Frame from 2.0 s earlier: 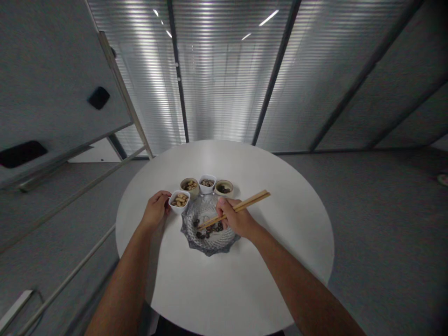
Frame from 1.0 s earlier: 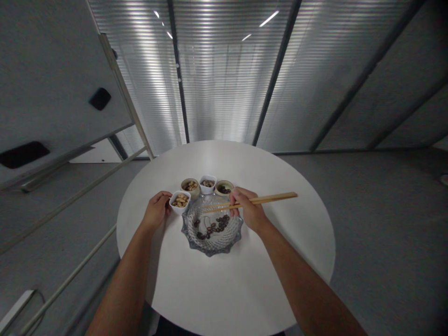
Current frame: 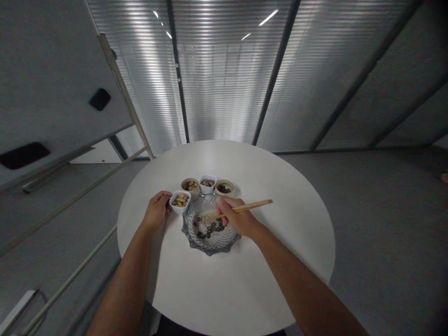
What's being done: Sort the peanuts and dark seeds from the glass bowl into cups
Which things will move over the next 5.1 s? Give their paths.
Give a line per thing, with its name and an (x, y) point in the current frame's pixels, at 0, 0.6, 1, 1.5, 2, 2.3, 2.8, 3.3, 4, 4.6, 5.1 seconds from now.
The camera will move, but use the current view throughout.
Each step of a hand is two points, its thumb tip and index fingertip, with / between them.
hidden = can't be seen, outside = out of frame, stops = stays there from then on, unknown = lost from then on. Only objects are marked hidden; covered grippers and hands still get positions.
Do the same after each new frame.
pair of long wooden chopsticks: (235, 210) (266, 196) (265, 196) (237, 207) (232, 212) (233, 214) (233, 216) (235, 214) (262, 201) (249, 204) (246, 205)
right hand: (218, 200)/(220, 215) (252, 178)/(244, 194) (249, 179)/(244, 193) (217, 197)/(222, 212) (211, 203)/(217, 219) (212, 204)/(218, 220) (211, 207)/(219, 221) (216, 202)/(221, 218) (245, 183)/(242, 195) (229, 196)/(234, 213) (225, 200)/(234, 214)

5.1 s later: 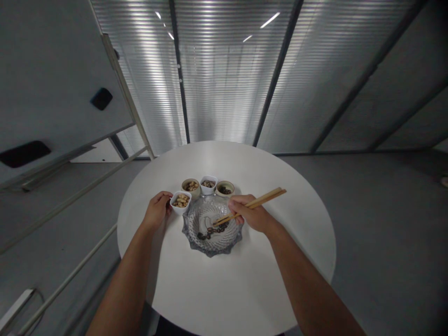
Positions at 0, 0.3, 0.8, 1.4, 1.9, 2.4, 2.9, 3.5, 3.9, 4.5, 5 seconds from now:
pair of long wooden chopsticks: (249, 207) (248, 204) (271, 193) (268, 194) (260, 199) (254, 201) (256, 200) (269, 198) (278, 198) (272, 194) (255, 202)
right hand: (227, 201)/(236, 216) (231, 193)/(233, 212) (270, 172)/(254, 191) (252, 179)/(250, 194) (240, 190)/(246, 205) (236, 192)/(241, 209) (240, 188)/(239, 207) (256, 180)/(249, 200) (269, 178)/(255, 194) (256, 177)/(253, 193) (236, 193)/(240, 210)

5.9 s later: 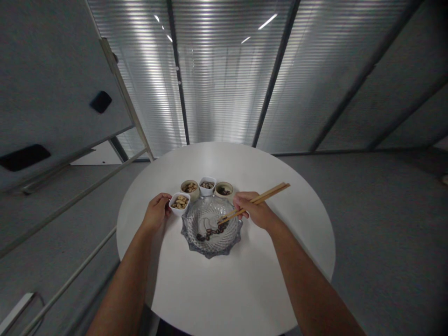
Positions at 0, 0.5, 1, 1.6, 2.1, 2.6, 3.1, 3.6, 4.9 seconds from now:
pair of long wooden chopsticks: (253, 203) (253, 204) (250, 204) (249, 206) (246, 204) (247, 202) (272, 194) (268, 195) (277, 204)
right hand: (233, 197)/(240, 212) (232, 200)/(240, 212) (228, 201)/(236, 213) (227, 202)/(236, 213) (226, 198)/(234, 212) (230, 191)/(234, 208) (265, 176)/(254, 191) (256, 177)/(250, 193) (261, 187)/(258, 208)

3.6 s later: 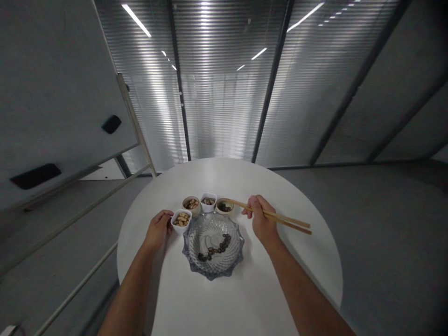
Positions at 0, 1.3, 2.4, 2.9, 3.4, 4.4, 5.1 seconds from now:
pair of long wooden chopsticks: (265, 214) (274, 223) (267, 226) (254, 228) (254, 229) (260, 227) (249, 231)
right hand: (253, 196)/(249, 211) (258, 206)/(256, 226) (251, 210)/(248, 226) (240, 214)/(239, 230) (240, 215)/(240, 231) (246, 212)/(243, 227) (233, 218)/(236, 233)

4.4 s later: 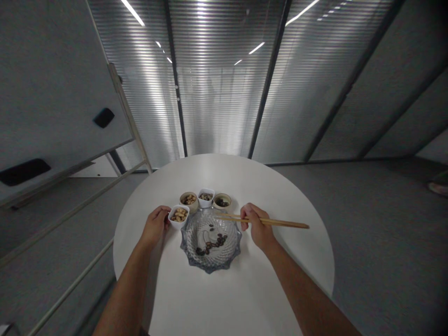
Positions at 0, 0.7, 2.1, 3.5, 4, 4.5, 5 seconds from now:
pair of long wooden chopsticks: (260, 220) (249, 224) (261, 221) (247, 224) (254, 224) (247, 225) (252, 222)
right hand: (246, 206)/(243, 221) (232, 212)/(235, 227) (245, 207)/(244, 222) (233, 212)/(234, 228) (239, 211)/(238, 226) (230, 213)/(235, 228) (240, 207)/(238, 223)

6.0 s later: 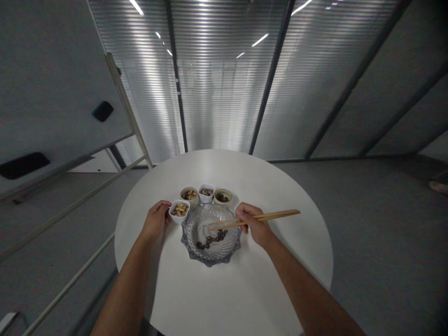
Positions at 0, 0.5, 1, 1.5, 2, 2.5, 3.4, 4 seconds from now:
pair of long wooden chopsticks: (253, 219) (247, 223) stops
right hand: (236, 211)/(240, 221) (230, 218)/(236, 227) (227, 218)/(235, 230) (231, 212)/(234, 229) stops

